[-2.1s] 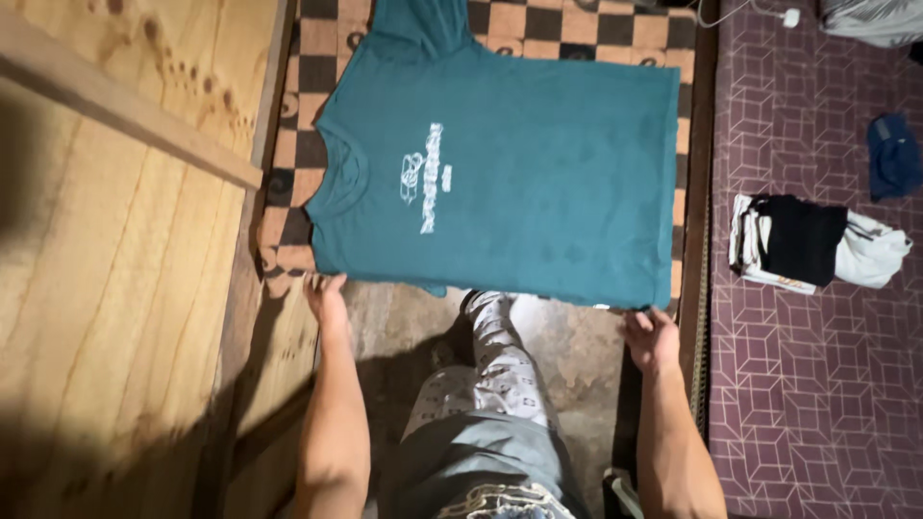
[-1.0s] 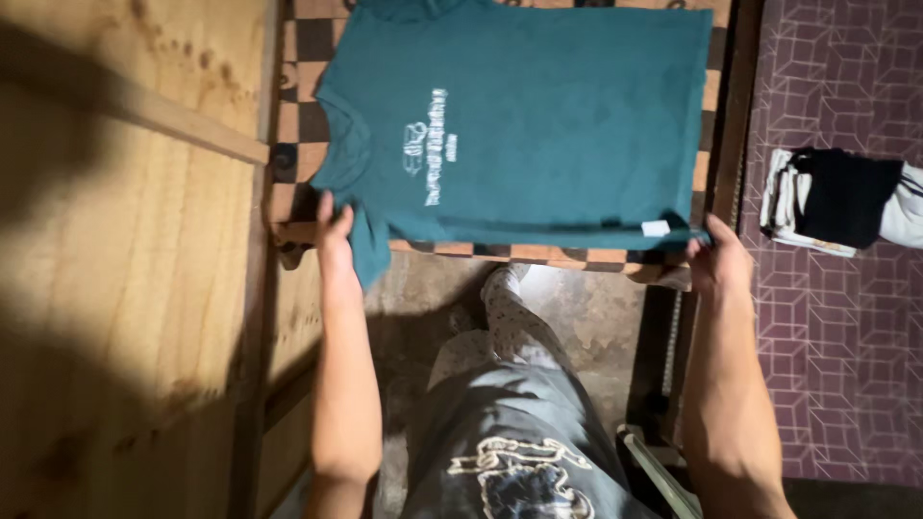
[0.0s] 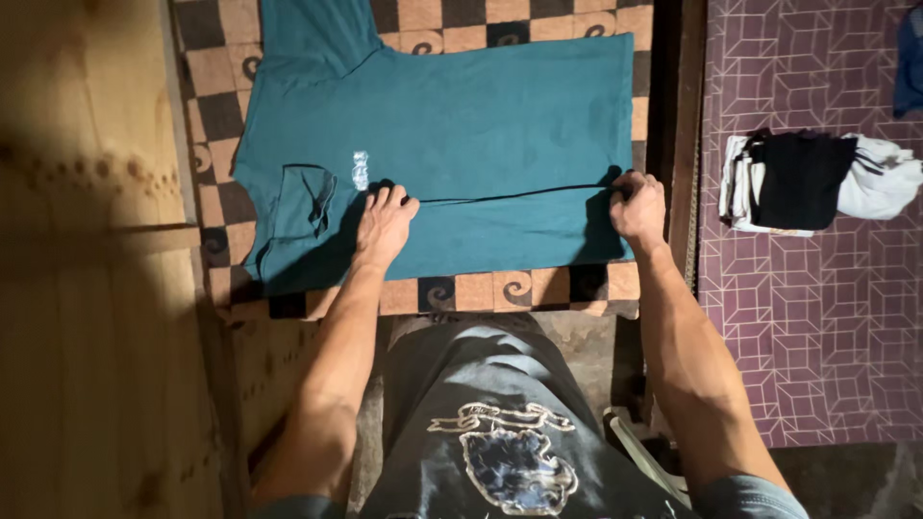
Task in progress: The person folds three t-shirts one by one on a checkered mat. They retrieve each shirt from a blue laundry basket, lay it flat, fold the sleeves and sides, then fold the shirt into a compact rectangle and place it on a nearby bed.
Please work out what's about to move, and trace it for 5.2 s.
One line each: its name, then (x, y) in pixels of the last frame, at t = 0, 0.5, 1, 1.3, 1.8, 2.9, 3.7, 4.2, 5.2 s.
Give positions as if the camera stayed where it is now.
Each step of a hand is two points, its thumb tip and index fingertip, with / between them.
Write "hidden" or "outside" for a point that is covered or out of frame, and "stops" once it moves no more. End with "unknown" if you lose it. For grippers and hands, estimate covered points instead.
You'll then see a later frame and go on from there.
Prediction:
teal t-shirt: (444, 161) (426, 174) (422, 173) (441, 171) (438, 205) (411, 188) (432, 175) (451, 196) (454, 133)
left hand: (406, 214)/(412, 209) (425, 232)/(427, 209) (466, 284)/(460, 264) (466, 290)/(467, 274) (277, 298)/(258, 289) (256, 286)/(239, 273) (282, 178)/(287, 181) (314, 295)/(306, 271) (289, 233)/(286, 239)
right hand: (618, 192)/(619, 183) (581, 238)/(593, 200) (569, 252)/(583, 217) (576, 223)/(589, 187) (529, 269)/(551, 231) (420, 282)/(422, 259) (391, 206)/(383, 215) (408, 292)/(417, 278) (627, 229)/(611, 236)

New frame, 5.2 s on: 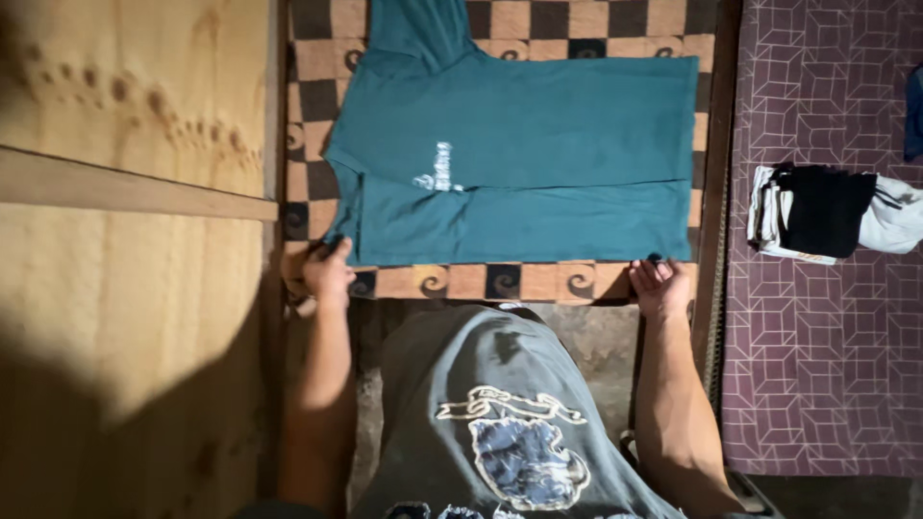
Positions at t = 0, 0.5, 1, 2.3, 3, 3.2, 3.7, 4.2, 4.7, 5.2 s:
teal t-shirt: (512, 159) (490, 174) (520, 208) (517, 196) (536, 206) (527, 202) (529, 206) (530, 197) (536, 209) (543, 210)
left hand: (349, 243)/(342, 248) (330, 249)/(321, 243) (450, 163)/(440, 135) (467, 210)/(470, 196) (434, 152)/(418, 128) (430, 147)/(426, 143) (436, 151)/(425, 141) (395, 227)/(397, 216) (386, 150)/(381, 160) (414, 194)/(402, 198)
right hand: (672, 258)/(656, 263) (657, 271)/(655, 275) (682, 184)/(690, 152) (669, 210)/(668, 201) (518, 236)/(519, 204) (512, 232)/(512, 204) (515, 234)/(513, 207) (514, 230)/(509, 202) (518, 235)/(512, 206) (493, 188)/(499, 191)

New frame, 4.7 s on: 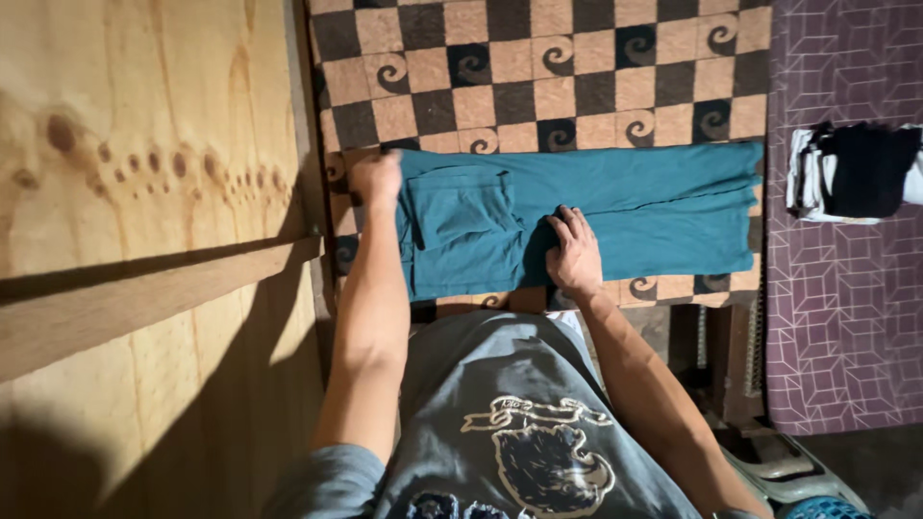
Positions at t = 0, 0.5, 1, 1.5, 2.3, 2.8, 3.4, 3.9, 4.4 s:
teal t-shirt: (574, 216) (586, 222) (579, 218) (586, 221) (557, 205) (553, 205) (551, 209) (572, 213) (562, 217)
left hand: (396, 150)/(390, 161) (436, 209)/(422, 213) (435, 239)/(424, 193) (433, 239)/(443, 193) (520, 210)/(513, 198) (496, 220)/(494, 210) (511, 245)/(502, 218) (479, 240)/(455, 221) (450, 227)/(418, 229)
right hand: (556, 250)/(549, 217) (525, 196)/(531, 197) (517, 198)/(530, 184) (546, 218)/(559, 190) (727, 205)/(724, 189) (729, 188)/(724, 184) (721, 191)/(738, 196) (682, 194)/(684, 180) (667, 243)/(689, 228)

